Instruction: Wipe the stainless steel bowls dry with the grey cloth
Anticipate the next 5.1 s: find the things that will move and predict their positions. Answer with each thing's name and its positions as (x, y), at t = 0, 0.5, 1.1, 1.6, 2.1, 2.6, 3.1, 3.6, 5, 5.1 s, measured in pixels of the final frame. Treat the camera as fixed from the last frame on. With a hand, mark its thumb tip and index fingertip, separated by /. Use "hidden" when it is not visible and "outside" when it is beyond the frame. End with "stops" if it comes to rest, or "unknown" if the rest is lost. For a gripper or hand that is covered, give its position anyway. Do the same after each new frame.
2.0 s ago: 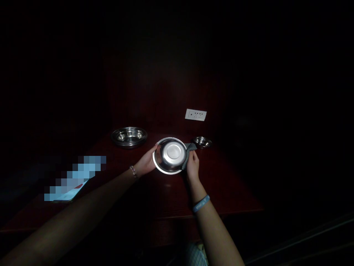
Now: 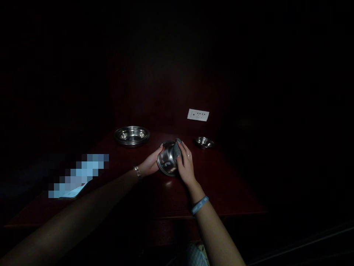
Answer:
grey cloth: (178, 151) (174, 152) (174, 153) (178, 153) (183, 151) (187, 153) (188, 156) (189, 158) (188, 157) (186, 157)
left hand: (164, 145)/(174, 144) (164, 146)/(171, 143) (165, 147)/(172, 144) (163, 144)/(170, 143) (161, 142)/(167, 142) (160, 143)/(167, 141) (160, 143)/(168, 141) (162, 144)/(168, 145) (162, 143)/(164, 145) unknown
right hand: (178, 154)/(177, 142) (170, 160)/(168, 146) (170, 158)/(168, 146) (179, 152)/(178, 142) (185, 151)/(184, 142) (190, 149)/(186, 142) (188, 149)/(182, 150) (190, 149)/(185, 152) (189, 147)/(183, 152) (187, 147)/(182, 154)

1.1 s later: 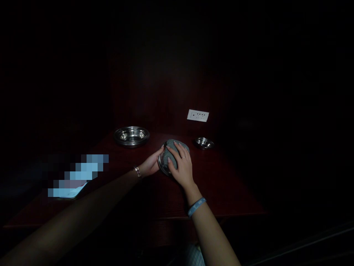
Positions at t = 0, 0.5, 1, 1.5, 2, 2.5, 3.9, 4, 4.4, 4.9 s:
stainless steel bowl: (170, 158) (169, 158) (169, 155) (170, 156) (170, 157) (172, 158) (171, 159) (168, 161) (169, 158) (165, 149)
grey cloth: (173, 154) (177, 153) (182, 152) (186, 154) (187, 157) (188, 159) (188, 158) (185, 158) (186, 157) (174, 160)
left hand: (164, 148)/(172, 144) (163, 145)/(170, 144) (161, 142)/(166, 143) (160, 144)/(167, 142) (160, 144)/(167, 142) (162, 145)/(167, 146) (161, 144)/(164, 146) unknown
right hand: (169, 159)/(167, 147) (178, 153)/(177, 143) (185, 152)/(183, 143) (189, 150)/(185, 143) (187, 149)/(182, 151) (189, 150)/(184, 153) (188, 148)/(183, 153) (187, 148)/(182, 155) (186, 148)/(179, 151) (177, 151)/(172, 153)

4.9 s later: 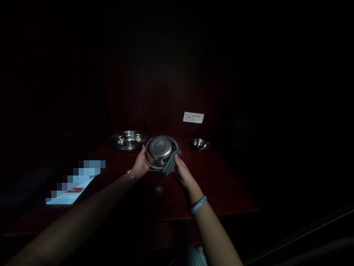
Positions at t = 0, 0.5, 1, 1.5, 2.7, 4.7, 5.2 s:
stainless steel bowl: (161, 152) (169, 165) (177, 173) (180, 175) (175, 177) (174, 166) (175, 162)
grey cloth: (171, 163) (185, 164) (193, 173) (198, 179) (191, 176) hidden (189, 158)
left hand: (146, 145)/(153, 143) (159, 149)/(164, 153) (163, 169)/(163, 169) (148, 253)/(157, 243) (161, 174)/(158, 165) (162, 152)/(161, 151) (162, 152)/(162, 151)
right hand: (174, 153)/(168, 155) (186, 153)/(178, 156) (196, 164)/(188, 167) (202, 170)/(192, 170) (193, 167)/(185, 167) unknown

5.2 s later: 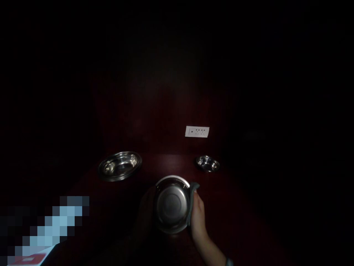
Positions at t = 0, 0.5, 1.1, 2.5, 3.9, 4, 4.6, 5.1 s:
stainless steel bowl: (173, 204) (170, 203) (166, 208) (165, 206) (157, 194) (157, 189) (161, 193) (149, 184)
grey cloth: (192, 198) (193, 201) (186, 207) (186, 203) (176, 200) (174, 197) (181, 190) (156, 201)
left hand: (155, 188)/(157, 184) (153, 189)/(154, 196) (151, 191)/(151, 199) (153, 190)/(153, 188) (133, 183)/(140, 187) (134, 183)/(140, 183) (139, 182)/(147, 182) (132, 178)/(147, 177)
right hand: (193, 189)/(184, 193) (194, 192)/(189, 194) (188, 198)/(181, 202) (190, 193)/(181, 195) (175, 192)/(166, 189) (174, 188)/(165, 186) (182, 183)/(171, 178) (156, 196)/(150, 192)

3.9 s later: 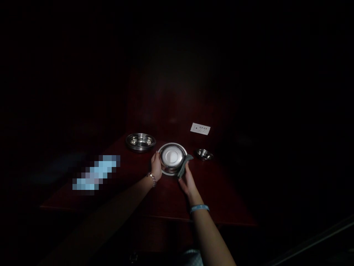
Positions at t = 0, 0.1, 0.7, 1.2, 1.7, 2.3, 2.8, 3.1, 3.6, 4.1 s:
stainless steel bowl: (173, 159) (172, 156) (176, 158) (169, 151) (181, 152) (179, 152) (178, 152) (177, 152) (176, 154) (177, 156)
grey cloth: (184, 165) (183, 163) (189, 159) (173, 160) (193, 159) (189, 160) (187, 159) (186, 159) (186, 160) (188, 161)
left hand: (159, 148)/(162, 153) (158, 149)/(161, 151) (164, 147)/(167, 150) (158, 145)/(166, 148) (168, 150)/(168, 145) (166, 149)/(167, 142) (163, 147)/(167, 142) (163, 147)/(166, 142) (163, 145)/(167, 143) (164, 144)/(170, 144)
right hand: (185, 159)/(178, 158) (184, 157)/(177, 156) (191, 153)/(182, 152) (175, 156)/(169, 156) (192, 153)/(186, 151) (190, 153)/(182, 151) (187, 154)/(182, 151) (186, 154)/(181, 152) (187, 153)/(181, 151) (190, 154)/(182, 152)

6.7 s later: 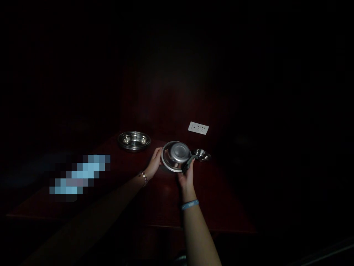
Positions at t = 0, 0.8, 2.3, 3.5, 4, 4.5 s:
right hand: (191, 156)/(186, 154) (188, 156)/(184, 154) (187, 156)/(182, 155) (187, 154)/(179, 151) (187, 155)/(180, 153) (190, 156)/(182, 153)

